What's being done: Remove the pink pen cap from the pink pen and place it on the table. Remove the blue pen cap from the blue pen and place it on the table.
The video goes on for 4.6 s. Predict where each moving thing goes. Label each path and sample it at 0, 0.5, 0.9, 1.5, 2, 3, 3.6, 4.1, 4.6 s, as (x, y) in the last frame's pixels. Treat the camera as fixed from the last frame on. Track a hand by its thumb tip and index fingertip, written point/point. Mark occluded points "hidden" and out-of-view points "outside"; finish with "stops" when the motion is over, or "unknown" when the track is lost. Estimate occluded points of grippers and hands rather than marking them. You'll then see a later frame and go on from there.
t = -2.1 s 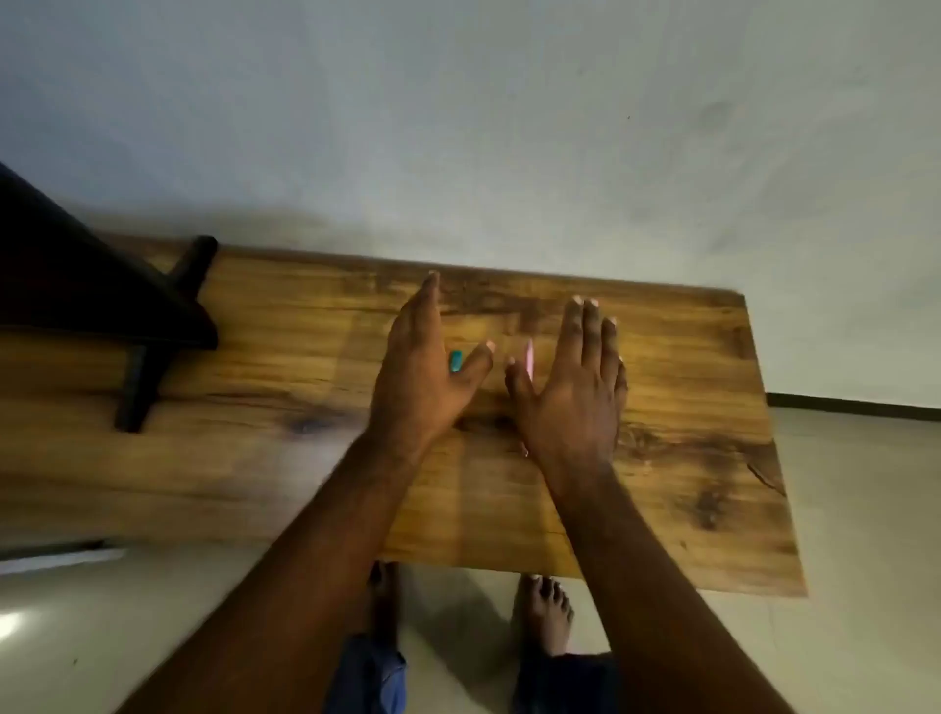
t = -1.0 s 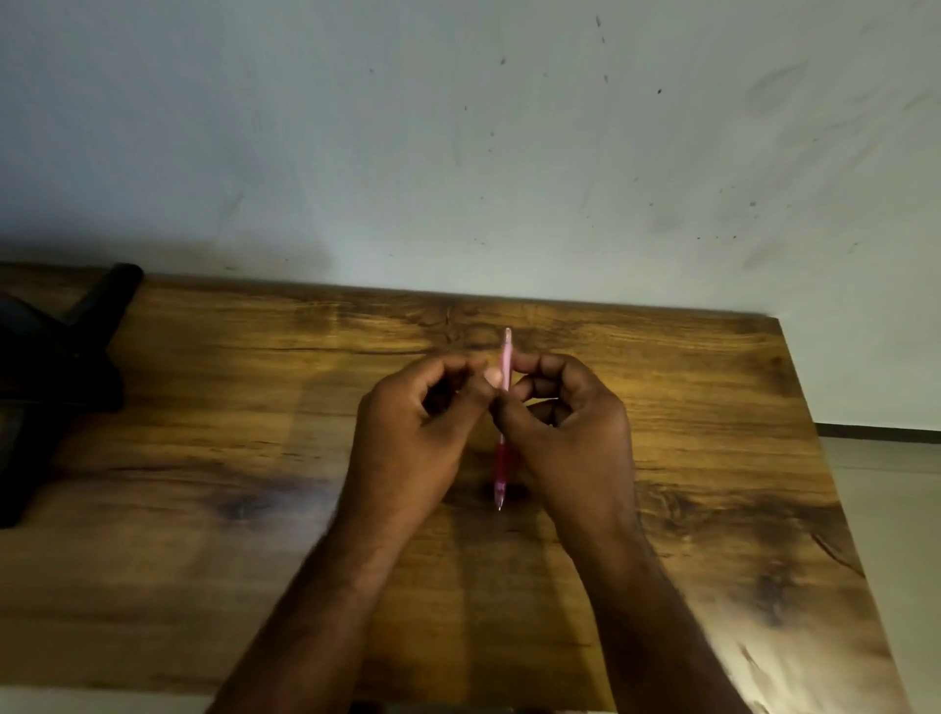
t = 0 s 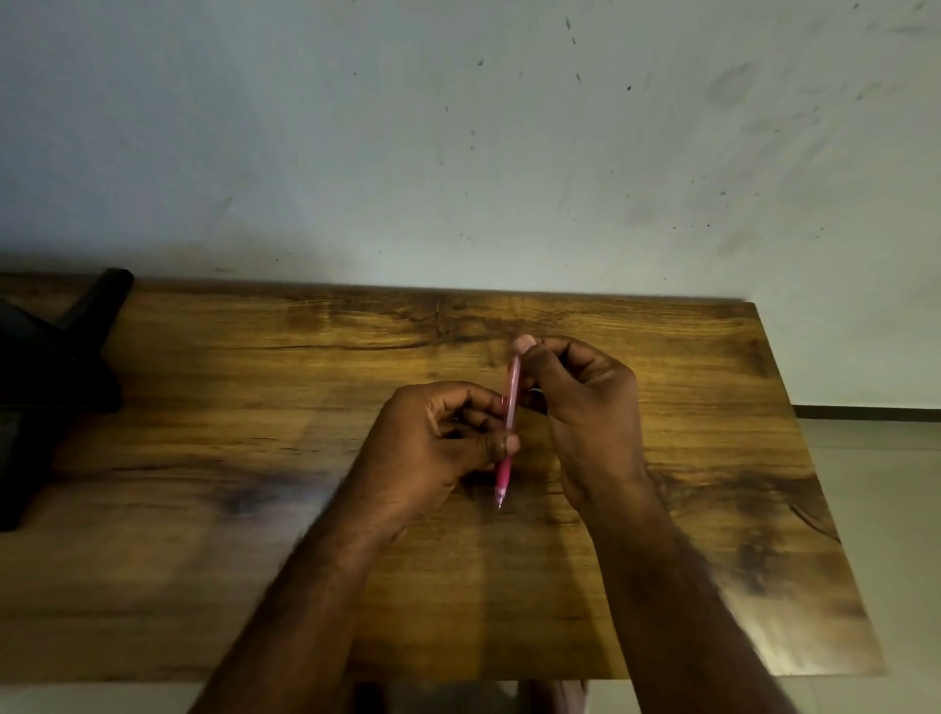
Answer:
pink mechanical pencil: (509, 425) (504, 441) (485, 416) (494, 425) (506, 433) (494, 432) (496, 421) stops
translucent pink pencil cap: (519, 350) (526, 340) (516, 390) stops
tiny pencil eraser: hidden (515, 366) (486, 339) (504, 348) (522, 361) (542, 394) stops
left hand: (514, 445)/(514, 414) (508, 462)/(507, 434) (492, 432)/(486, 406) (503, 441)/(499, 417) (515, 452)/(510, 424) (504, 448)/(498, 427) (505, 427)/(498, 410) (422, 390)/(414, 382) (453, 414)/(413, 424)
right hand: (524, 341)/(516, 354) (535, 332)/(520, 350) (518, 381)/(531, 403) (563, 336)/(552, 349) (527, 347)/(525, 362) (575, 347)/(574, 378) (489, 461)/(511, 444) (500, 452)/(514, 449) (520, 403)/(538, 410)

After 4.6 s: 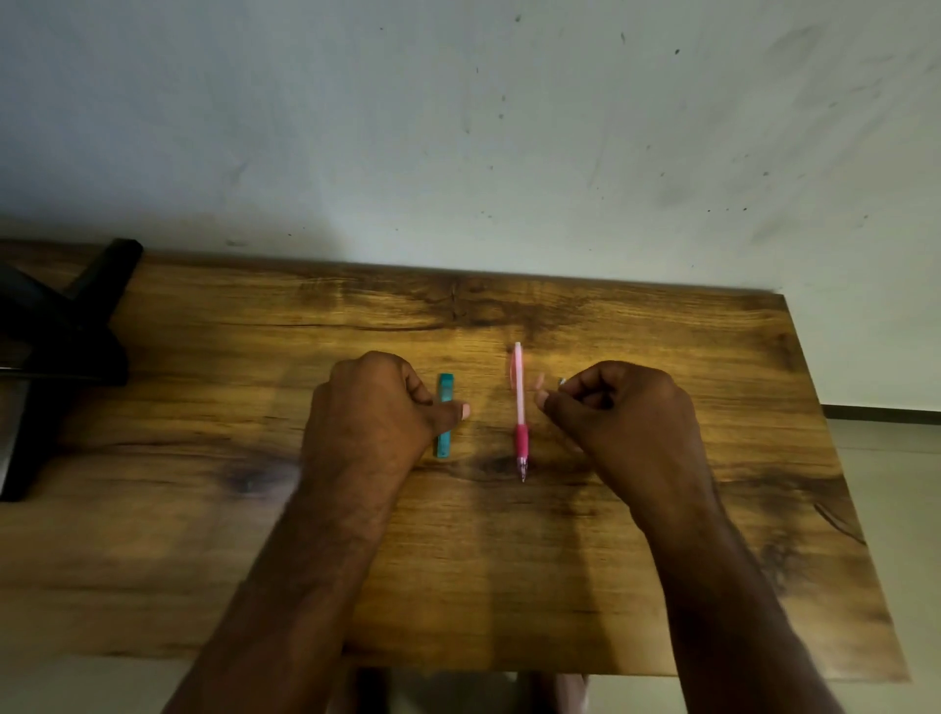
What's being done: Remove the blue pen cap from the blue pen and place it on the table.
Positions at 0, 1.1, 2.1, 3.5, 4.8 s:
teal lead refill case: (444, 420) (481, 387) (441, 360) (457, 327) (435, 359)
small teal case cap: (445, 380) (514, 367) hidden (474, 403) (474, 403)
left hand: (469, 399)/(428, 408) (500, 391)/(495, 360) (461, 362)/(451, 333) (466, 328)/(454, 288) (443, 350)/(435, 340)
right hand: (540, 390)/(559, 398) (526, 353)/(538, 338) (485, 410)/(462, 404) (494, 369)/(489, 344) (550, 350)/(573, 327)

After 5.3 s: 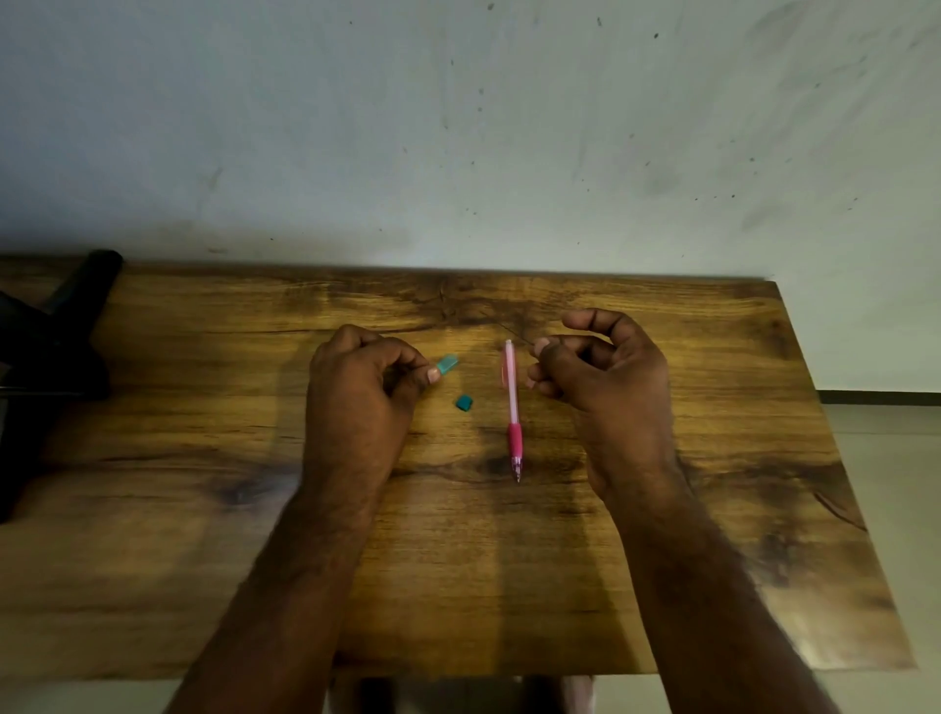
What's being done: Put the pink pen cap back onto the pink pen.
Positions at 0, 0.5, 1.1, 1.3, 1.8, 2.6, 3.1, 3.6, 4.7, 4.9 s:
pink mechanical pencil: (513, 409) (513, 409) (513, 409) (513, 409) (513, 409) (513, 411) (511, 409) (506, 373) (496, 352) (497, 354)
thin pencil lead: hidden (489, 361) (484, 338) (497, 341) (563, 323) (587, 320) (576, 322) (580, 319) (584, 277) (580, 281)
left hand: (435, 367)/(423, 358) (481, 374)/(466, 313) (469, 352)/(466, 341) (478, 354)/(478, 345) (502, 363)/(489, 361) (531, 385)/(502, 396) (527, 387)/(497, 399) (532, 363)/(506, 373) (499, 362)/(490, 336) (501, 362)/(489, 336)
right hand: (542, 343)/(566, 317) (515, 363)/(566, 296) (544, 339)/(542, 326) (513, 349)/(509, 344) (583, 324)/(577, 323) (603, 317)/(598, 321) (591, 321)/(586, 321) (597, 314)/(588, 320) (603, 273)/(590, 271) (591, 279)/(583, 277)

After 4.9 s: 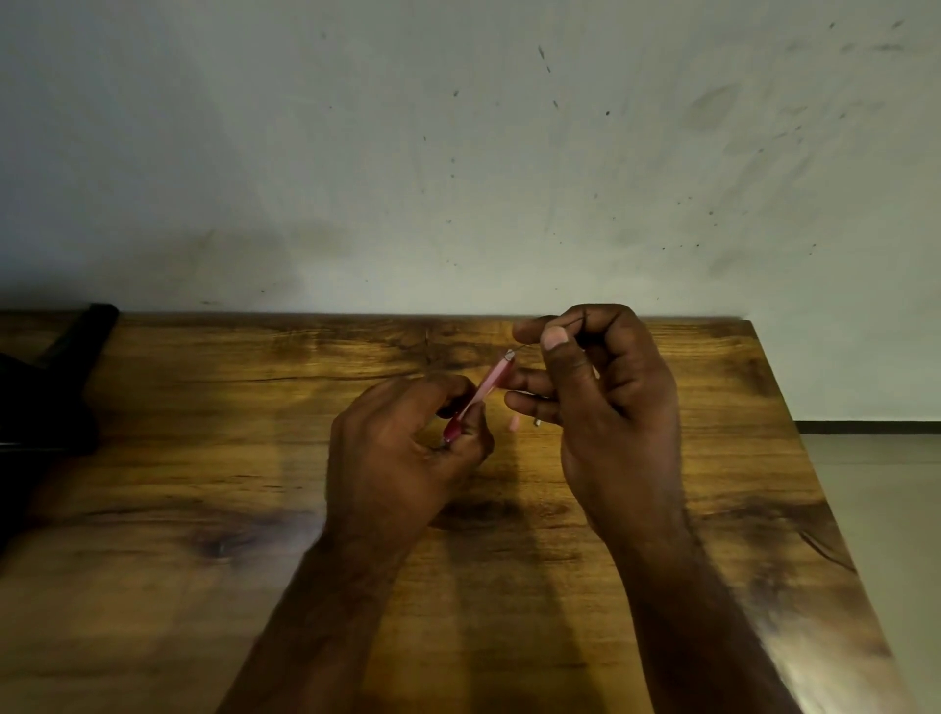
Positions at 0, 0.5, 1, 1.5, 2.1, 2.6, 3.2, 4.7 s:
pink mechanical pencil: (475, 402) (472, 402) (467, 403) (463, 400) (462, 392) (458, 387) stops
tiny pencil eraser: (537, 423) (537, 423) (537, 423) (537, 423) (537, 423) (537, 423) hidden (552, 351)
thin pencil lead: (547, 334) (555, 335) (556, 336) (555, 341) (545, 359) (545, 346) hidden hidden
left hand: (478, 410)/(467, 384) (478, 409)/(470, 381) (475, 406)/(467, 380) (468, 409)/(462, 380) (466, 405)/(461, 376) (461, 401)/(454, 372) (459, 406)/(450, 376) (464, 401)/(459, 372)
right hand: (557, 332)/(550, 330) (580, 327)/(566, 328) (579, 328)/(564, 330) (567, 338)/(554, 342) (552, 361)/(540, 356) (558, 381)/(571, 334) (542, 381)/(536, 345) (565, 350)/(555, 353)

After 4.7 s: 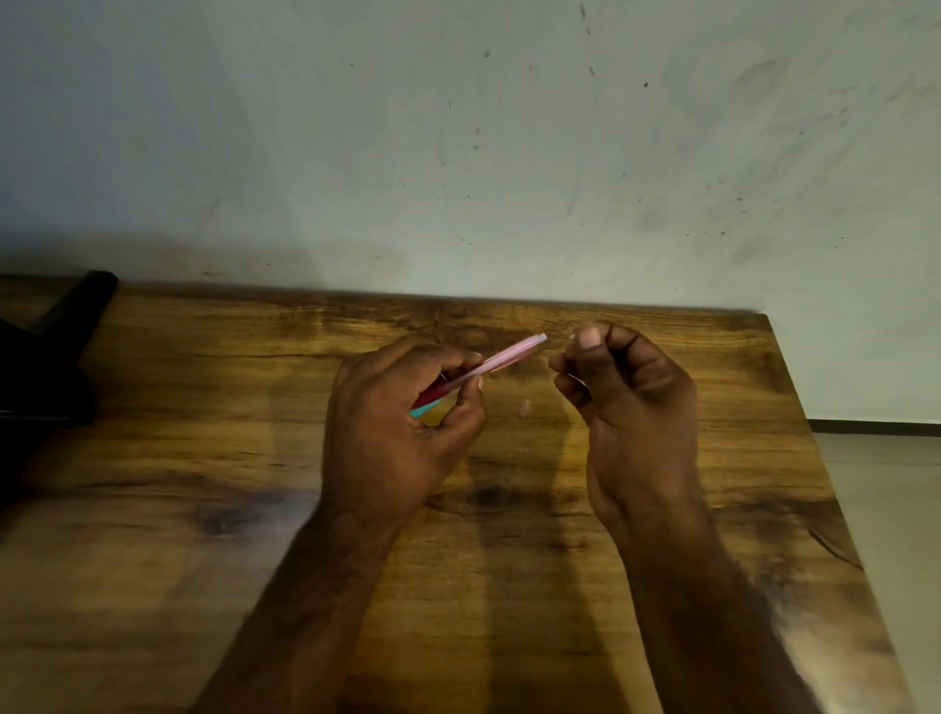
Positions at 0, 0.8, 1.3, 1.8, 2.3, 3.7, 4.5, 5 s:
pink mechanical pencil: (468, 375) (477, 380) (478, 381) (467, 379) (462, 372) (480, 385) (485, 383) (519, 413)
translucent pink pencil cap: (525, 408) (525, 408) (525, 408) (525, 408) (517, 414) (563, 353) (559, 342) (533, 337)
tiny pencil eraser: (572, 337) (558, 344) (555, 359) (544, 350) (536, 333) hidden hidden hidden
left hand: (479, 385)/(473, 355) (486, 391)/(481, 362) (480, 389)/(478, 364) (471, 386)/(470, 361) (464, 375)/(463, 351) (482, 394)/(481, 371) (488, 392)/(488, 365) (458, 360)/(455, 349)
right hand: (584, 336)/(574, 339) (571, 345)/(557, 348) (568, 360)/(558, 358) (563, 363)/(560, 347) (518, 407)/(517, 395) (575, 348)/(587, 331) (563, 350)/(582, 327) (525, 378)/(538, 364)

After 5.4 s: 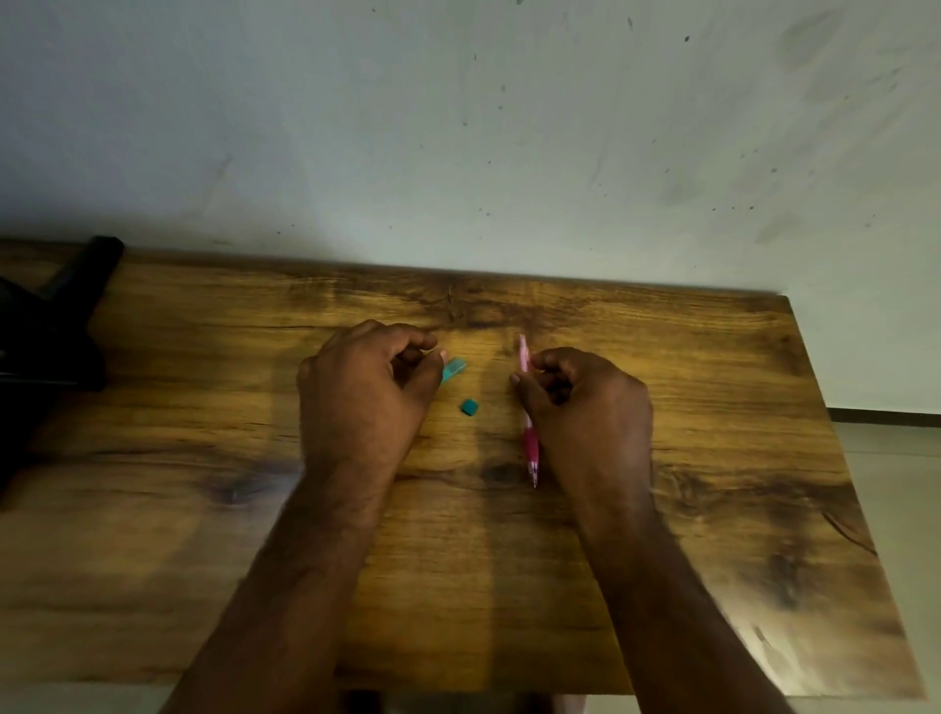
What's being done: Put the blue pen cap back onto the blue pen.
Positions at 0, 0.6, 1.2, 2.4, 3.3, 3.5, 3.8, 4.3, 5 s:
pink mechanical pencil: (528, 412) (533, 357) (533, 357) (533, 357) (538, 382) (580, 339) (606, 359) (613, 362) (610, 366)
translucent pink pencil cap: (522, 340) (533, 339) (533, 339) (533, 339) (549, 303) (631, 272) (687, 314) (694, 320) (688, 326)
teal lead refill case: (447, 374) (437, 378) (441, 383) (467, 377) (464, 379) (467, 370) hidden hidden hidden
small teal case cap: (469, 408) (468, 411) (503, 361) (510, 361) (474, 363) stops
left hand: (447, 347)/(434, 335) (435, 346)/(430, 340) (461, 380)/(449, 363) (493, 382)/(479, 359) (494, 372)/(457, 337) (495, 359)/(460, 335) (483, 344)/(469, 339) (476, 347)/(472, 344) (479, 351)/(478, 347)
right hand: (518, 372)/(525, 363) (464, 405)/(462, 388) (517, 354)/(512, 343) (515, 357)/(521, 349) (546, 354)/(541, 336) (598, 325)/(578, 305) (710, 306)/(642, 345) (695, 307)/(645, 353) (690, 310)/(647, 356)

